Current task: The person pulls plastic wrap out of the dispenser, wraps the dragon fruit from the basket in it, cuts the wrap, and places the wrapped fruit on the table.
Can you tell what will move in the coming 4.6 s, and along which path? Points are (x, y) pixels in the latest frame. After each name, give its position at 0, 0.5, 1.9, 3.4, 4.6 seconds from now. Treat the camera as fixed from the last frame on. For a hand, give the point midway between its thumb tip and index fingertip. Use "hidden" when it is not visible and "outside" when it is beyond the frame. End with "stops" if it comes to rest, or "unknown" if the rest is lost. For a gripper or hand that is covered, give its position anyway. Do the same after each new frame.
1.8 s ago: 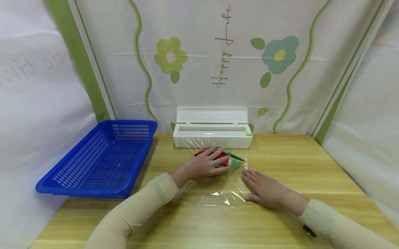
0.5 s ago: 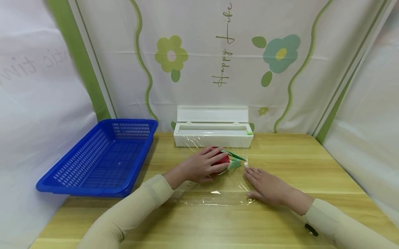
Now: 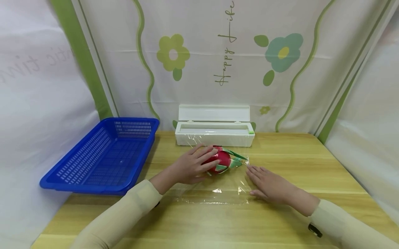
clear plastic wrap sheet: (215, 177) (215, 177) (216, 176) (217, 171) (218, 159)
left hand: (213, 172) (199, 183) (184, 201) (185, 191) (185, 166)
right hand: (249, 183) (251, 189) (250, 201) (252, 193) (255, 170)

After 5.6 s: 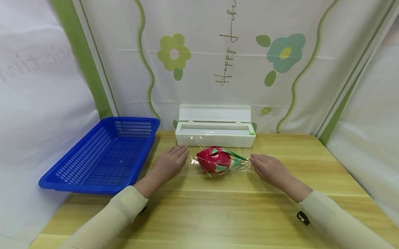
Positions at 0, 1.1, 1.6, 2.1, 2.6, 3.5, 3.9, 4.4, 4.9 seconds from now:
left hand: (187, 155) (204, 172) (205, 171) (205, 171) (205, 171) (205, 170) (205, 169) (205, 165) (206, 163)
right hand: (251, 163) (247, 162) (252, 162) (258, 164) (254, 169) (233, 176) (232, 172) (230, 168) (228, 164)

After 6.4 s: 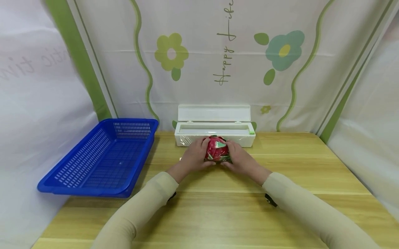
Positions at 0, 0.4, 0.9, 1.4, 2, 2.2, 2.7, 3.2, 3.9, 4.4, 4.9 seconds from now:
red and green dragon fruit: (218, 149) (217, 149) (217, 151) (217, 151) (217, 153) (217, 154) (217, 156) (217, 160) (217, 164) stops
clear plastic wrap sheet: (217, 147) (216, 146) (217, 148) (216, 149) (216, 149) (216, 149) (216, 151) (217, 153) (217, 156) stops
left hand: (213, 152) (213, 151) (214, 153) (213, 153) (212, 154) (212, 155) (212, 156) (211, 158) (210, 161) (209, 162) (206, 162)
right hand: (223, 154) (222, 153) (222, 155) (222, 156) (222, 157) (223, 158) (223, 160) stops

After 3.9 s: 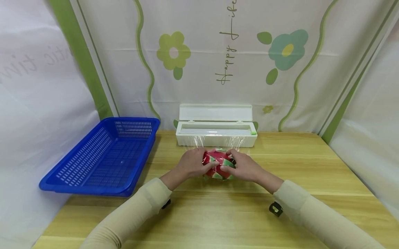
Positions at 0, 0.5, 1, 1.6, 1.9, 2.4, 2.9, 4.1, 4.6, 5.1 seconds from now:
red and green dragon fruit: (219, 164) (218, 165) (217, 164) (217, 163) (217, 163) (217, 161) (217, 158) (227, 159) stops
left hand: (211, 161) (210, 162) (208, 162) (208, 161) (209, 160) (209, 158) (207, 150) (218, 147) stops

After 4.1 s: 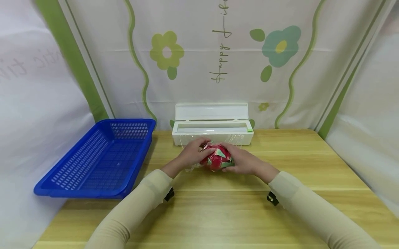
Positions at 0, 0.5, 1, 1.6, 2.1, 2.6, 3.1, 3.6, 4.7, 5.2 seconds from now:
clear plastic wrap sheet: (215, 153) (216, 153) (216, 153) (217, 153) (208, 150) stops
left hand: (213, 146) (215, 146) (214, 144) (214, 140) (221, 131) (235, 129) (245, 130) (250, 133) stops
right hand: (221, 158) (224, 158) (225, 159) (230, 155) (239, 138) (245, 130) (246, 133) (250, 133) stops

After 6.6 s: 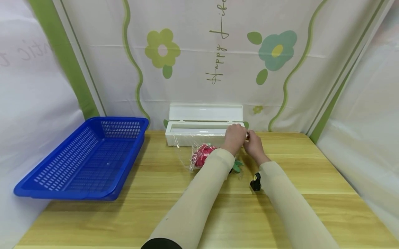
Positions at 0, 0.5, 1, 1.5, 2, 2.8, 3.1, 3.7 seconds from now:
left hand: (243, 136) (241, 136) (232, 134) (230, 134) (220, 134) (213, 132) (212, 132) (209, 132)

